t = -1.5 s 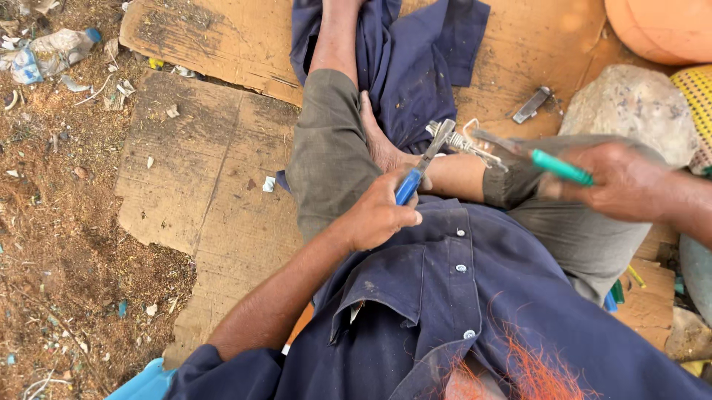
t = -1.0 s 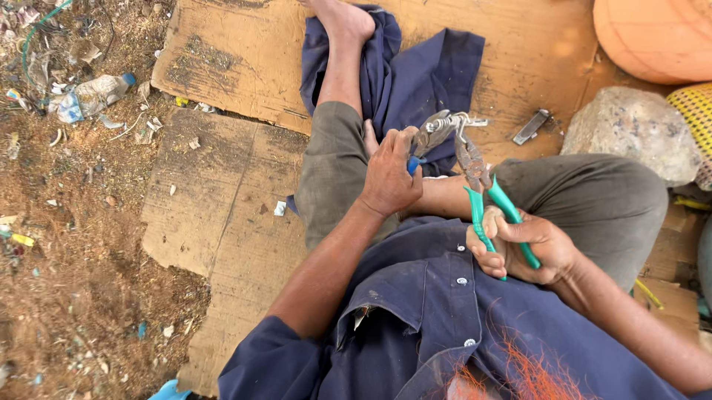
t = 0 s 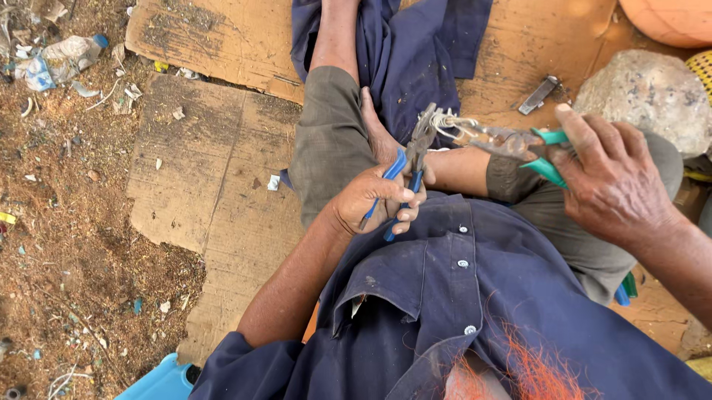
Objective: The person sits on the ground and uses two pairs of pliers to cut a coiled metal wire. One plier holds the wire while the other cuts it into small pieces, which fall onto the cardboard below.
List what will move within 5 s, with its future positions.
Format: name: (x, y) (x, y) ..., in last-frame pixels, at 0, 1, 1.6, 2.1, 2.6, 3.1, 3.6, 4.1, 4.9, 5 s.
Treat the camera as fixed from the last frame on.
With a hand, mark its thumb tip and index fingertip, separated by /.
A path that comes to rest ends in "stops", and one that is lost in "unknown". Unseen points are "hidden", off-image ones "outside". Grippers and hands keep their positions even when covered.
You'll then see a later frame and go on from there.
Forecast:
blue-handled pliers: (407, 169) (401, 153) (400, 162) (391, 166) (400, 177) (426, 160) (437, 153) (417, 130) (428, 157) (428, 159)
green-handled pliers: (532, 149) (520, 180) (512, 157) (516, 141) (503, 146) (507, 182) (514, 197) (543, 164) (533, 144) (528, 147)
metal piece with coiled wire: (448, 121) (437, 123) (436, 132) (425, 132) (435, 143) (468, 126) (485, 132) (449, 92) (457, 133) (454, 138)
left hand: (408, 195)/(429, 177) (398, 164)/(396, 129) (399, 193)/(405, 161) (397, 207)/(405, 181) (405, 217)/(411, 190) (420, 192)/(430, 149) (424, 165)/(443, 126) (425, 164)/(424, 139) (429, 194)/(425, 181) (431, 193)/(426, 191)
right hand: (570, 177)/(559, 151) (555, 193)/(542, 214) (546, 157)/(519, 178) (524, 183)/(528, 146) (525, 177)/(527, 155) (526, 209)/(527, 222) (547, 220)/(543, 249) (535, 209)/(531, 184) (574, 160)/(586, 136) (569, 164)/(570, 129)

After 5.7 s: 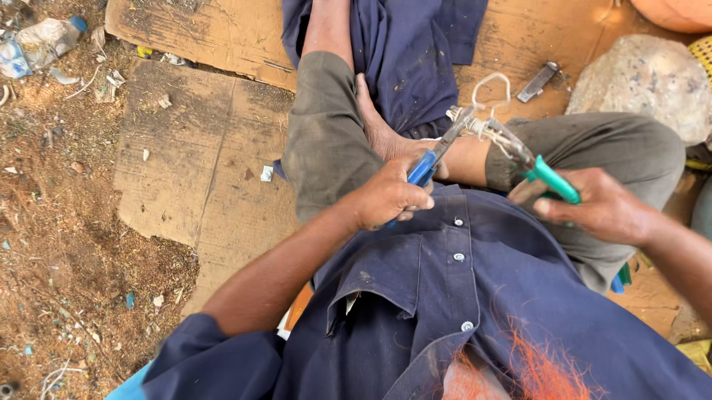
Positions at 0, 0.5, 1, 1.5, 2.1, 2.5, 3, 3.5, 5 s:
blue-handled pliers: (429, 160) (360, 36) (408, 135) (413, 181) (436, 169) (419, 147) (409, 162) (394, 178) (369, 151)
green-handled pliers: (538, 168) (525, 185) (469, 149) (472, 160) (472, 160) (472, 160) (472, 160) (472, 160) (482, 140)
metal piece with coiled wire: (476, 126) outside (444, 98) (453, 148) (482, 135) (456, 111) (445, 128) (431, 145) (368, 97)
left hand: (428, 204)/(436, 178) (399, 69)/(390, 29) (414, 178)/(425, 143) (420, 215)/(424, 191) (441, 203)/(448, 166) (414, 155)/(414, 115) (405, 174)/(404, 139) (391, 191)/(393, 149) (385, 157)/(384, 144)
right hand: (535, 210)/(518, 201) (528, 212)/(516, 223) (471, 181)/(482, 151) (467, 154)/(457, 129) (481, 170)/(464, 165) (491, 173)/(482, 179) (521, 129)/(514, 140) (509, 88)/(502, 86) (453, 124)/(452, 114)

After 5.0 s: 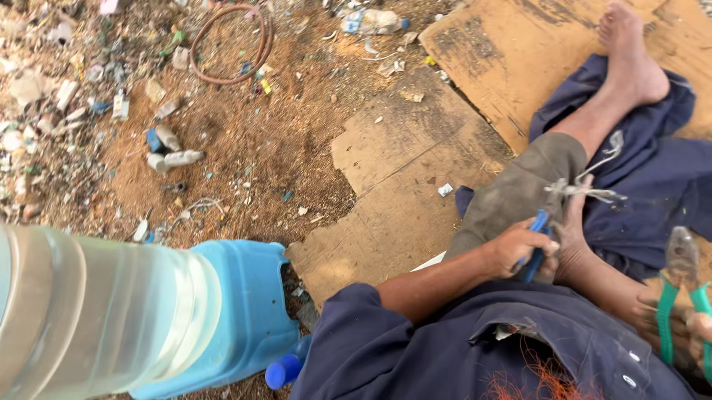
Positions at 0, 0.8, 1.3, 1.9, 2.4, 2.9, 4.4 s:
blue-handled pliers: (542, 230) (542, 207) (553, 201) (548, 191) (538, 196) (544, 217) (602, 224)
green-handled pliers: (682, 291) (581, 266) (584, 262) (617, 253) (655, 242) (655, 239) (704, 233)
metal piece with coiled wire: (576, 189) (560, 164) (553, 166) (566, 171) (577, 175) (585, 198) (646, 199)
left hand: (554, 244)/(559, 234) (563, 220)/(563, 211) (577, 223)/(563, 208) (561, 216)/(547, 189) (536, 226)/(538, 204) (536, 239)/(541, 210) (587, 245)/(595, 206)
right hand: (640, 267)/(644, 259) (589, 275)/(595, 253) (564, 285)/(585, 274) (561, 270)/(571, 252) (612, 279)/(628, 254) (601, 276)/(621, 249) (631, 260)/(692, 254)

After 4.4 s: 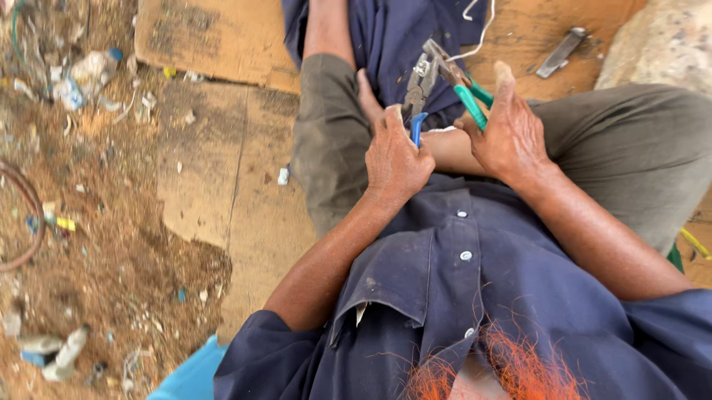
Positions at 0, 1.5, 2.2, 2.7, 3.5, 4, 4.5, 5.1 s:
blue-handled pliers: (416, 113) outside (366, 145) (377, 149) (375, 145) (378, 142) (381, 147) (382, 146)
green-handled pliers: (466, 91) outside (470, 122) (476, 134) (474, 131) (478, 129) (483, 128) (483, 126)
metal piece with coiled wire: (429, 62) outside (373, 90) (379, 97) (375, 96) (378, 94) stops
left hand: (421, 139)/(398, 103) outside (380, 153)/(393, 137) (388, 156)/(402, 142) (386, 150)/(400, 140) (388, 147)/(402, 138) stops
right hand: (460, 123)/(494, 81) outside (486, 150)/(488, 115) (490, 158)/(497, 126) (486, 155)/(493, 120) (489, 154)/(499, 118) (495, 149)/(501, 113) (497, 150)/(504, 117)

